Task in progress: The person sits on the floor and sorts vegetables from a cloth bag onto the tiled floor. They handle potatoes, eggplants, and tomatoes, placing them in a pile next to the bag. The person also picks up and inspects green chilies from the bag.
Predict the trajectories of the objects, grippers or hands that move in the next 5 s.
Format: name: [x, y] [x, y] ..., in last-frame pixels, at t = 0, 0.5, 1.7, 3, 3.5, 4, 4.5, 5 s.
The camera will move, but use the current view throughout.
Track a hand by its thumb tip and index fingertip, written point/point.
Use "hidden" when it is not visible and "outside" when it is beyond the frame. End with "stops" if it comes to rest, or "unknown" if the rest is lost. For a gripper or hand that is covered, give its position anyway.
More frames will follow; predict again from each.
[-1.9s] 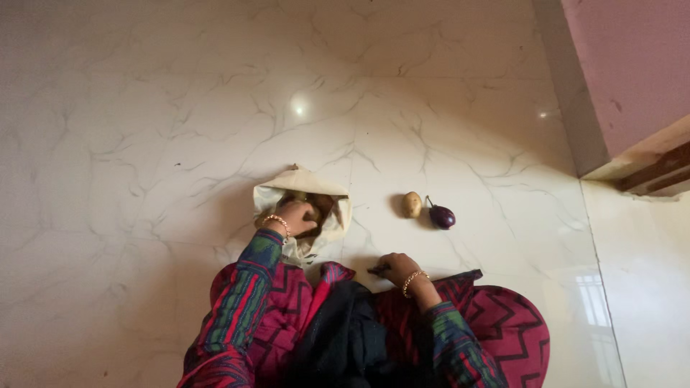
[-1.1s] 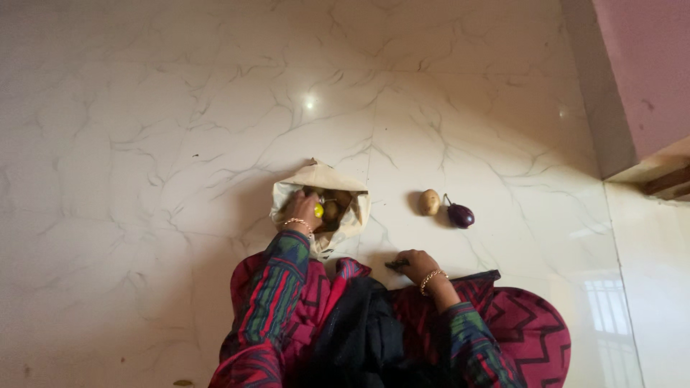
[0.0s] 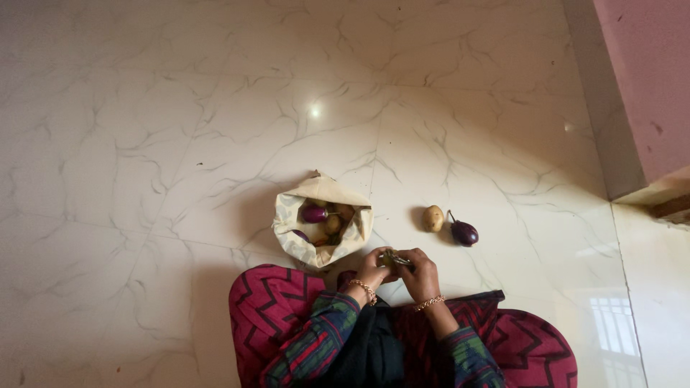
yellow-green tomato: [386, 260] [393, 262] [394, 264] [392, 264] [395, 265] [400, 261] [393, 256] [387, 255]

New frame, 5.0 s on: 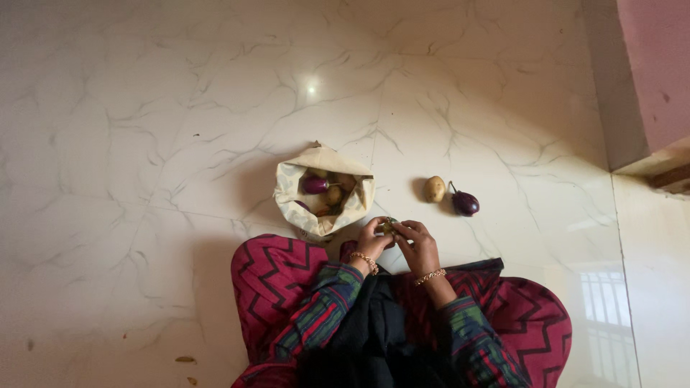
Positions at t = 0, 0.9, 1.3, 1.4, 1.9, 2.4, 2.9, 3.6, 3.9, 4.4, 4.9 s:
yellow-green tomato: [386, 228] [426, 205] [453, 223] [446, 223] stops
small purple eggplant: [315, 185] [315, 185] [315, 185] [315, 185] [323, 191] [348, 208] [395, 241] [391, 241] [397, 242] [390, 234] [391, 231]
bunch of green chilies: [396, 226] hidden hidden hidden hidden [395, 253] [411, 233] [403, 235] [407, 230] [398, 237] [399, 233]
left hand: [395, 233]/[391, 220] [435, 213]/[429, 197] [452, 231]/[459, 214] [434, 222]/[436, 215] [320, 200]/[319, 182] [355, 204]/[349, 203] [386, 224]/[397, 239] [385, 225]/[395, 233] [386, 223]/[397, 234] [380, 219]/[392, 232] [379, 220]/[393, 237]
right hand: [397, 237]/[396, 224] [395, 260]/[394, 259] [396, 268]/[398, 264] [394, 264]/[394, 264] [396, 262]/[393, 259] [396, 257]/[394, 251] [412, 237]/[410, 225] [404, 241]/[402, 228] [408, 235]/[408, 223] [402, 243]/[399, 231] [402, 240]/[400, 229]

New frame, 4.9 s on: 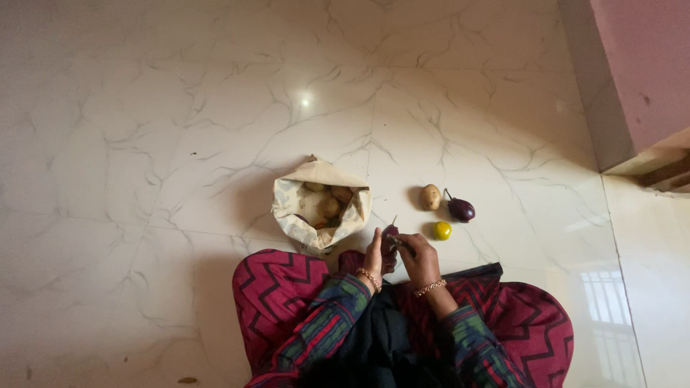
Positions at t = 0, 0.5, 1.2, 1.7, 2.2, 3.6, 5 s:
small purple eggplant: [389, 240] [392, 244] [392, 250] [393, 244] [405, 252] [402, 249] [402, 245]
bunch of green chilies: [398, 241] [402, 238] [404, 246] [407, 244] [420, 237] [414, 236] [413, 235]
left hand: [377, 230]/[392, 246] [384, 228]/[394, 243] [381, 232]/[395, 244] [389, 234]/[392, 240] [400, 243]/[404, 243] stops
right hand: [400, 248]/[399, 237] [405, 246]/[405, 234] [405, 251]/[403, 240] [407, 249]/[407, 240] [418, 240]/[418, 231] stops

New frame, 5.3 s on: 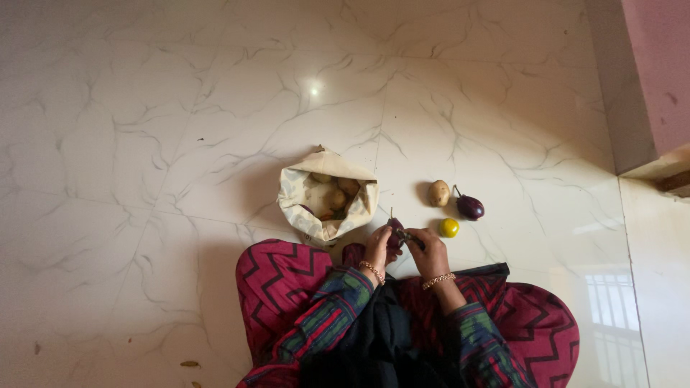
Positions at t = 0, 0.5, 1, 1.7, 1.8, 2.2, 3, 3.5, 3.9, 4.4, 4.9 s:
small purple eggplant: [395, 234] [395, 236] [406, 243] [406, 240] [397, 235] [408, 243] [404, 238] [408, 245] [397, 237] [406, 241] [412, 242]
bunch of green chilies: [408, 237] [410, 236] [419, 229] [420, 230] [410, 237] [421, 227] [420, 232] [421, 227] [404, 238] [420, 230] [427, 228]
left hand: [389, 227]/[395, 229] [396, 230]/[393, 229] [399, 235]/[403, 232] [400, 236]/[404, 229] [395, 234]/[398, 227] [406, 240]/[407, 235] [395, 237]/[403, 233] [397, 239]/[406, 235] [391, 230]/[397, 227] [404, 235]/[405, 230] [410, 239]/[410, 231]
right hand: [409, 242]/[408, 231] [411, 241]/[411, 231] [418, 232]/[419, 222] [418, 234]/[419, 224] [412, 242]/[412, 231] [421, 232]/[422, 220] [417, 236]/[416, 225] [420, 230]/[421, 219] [408, 244]/[404, 231] [419, 233]/[418, 223] [425, 231]/[426, 220]

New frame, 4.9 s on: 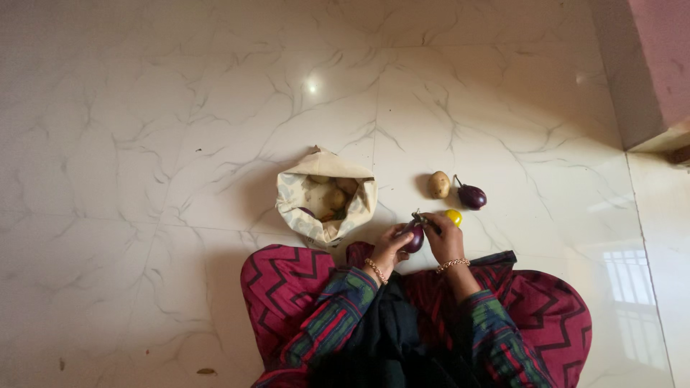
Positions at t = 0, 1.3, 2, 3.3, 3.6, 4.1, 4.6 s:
small purple eggplant: [412, 237] [404, 234] [400, 231] [425, 195] [430, 201] stops
bunch of green chilies: [426, 222] [420, 225] [407, 235] [421, 230] [420, 230] stops
left hand: [410, 234]/[410, 226] [399, 227]/[404, 224] [396, 226]/[405, 222] [439, 205]/[417, 183] [421, 206]/[404, 179] [332, 200]/[343, 188] [208, 198]/[212, 176]
right hand: [424, 225]/[425, 214] [418, 228]/[417, 217] [411, 241]/[406, 228] [418, 236]/[425, 227] stops

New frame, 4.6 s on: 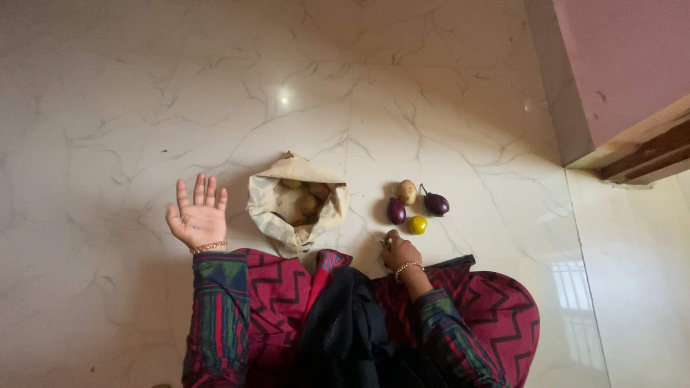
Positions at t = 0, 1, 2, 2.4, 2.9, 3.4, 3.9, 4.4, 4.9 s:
small brown potato: [307, 204] [307, 204] [307, 204] [307, 204] [307, 200] [307, 197] [364, 242] [378, 250] [375, 248]
left hand: [175, 205]/[180, 182] [206, 206]/[188, 187] [216, 201]/[180, 191] [302, 204]/[305, 191] [311, 219]/[312, 194] [316, 208]/[301, 183] [353, 228]/[371, 239] [372, 237]/[382, 244] [368, 237]/[379, 244]

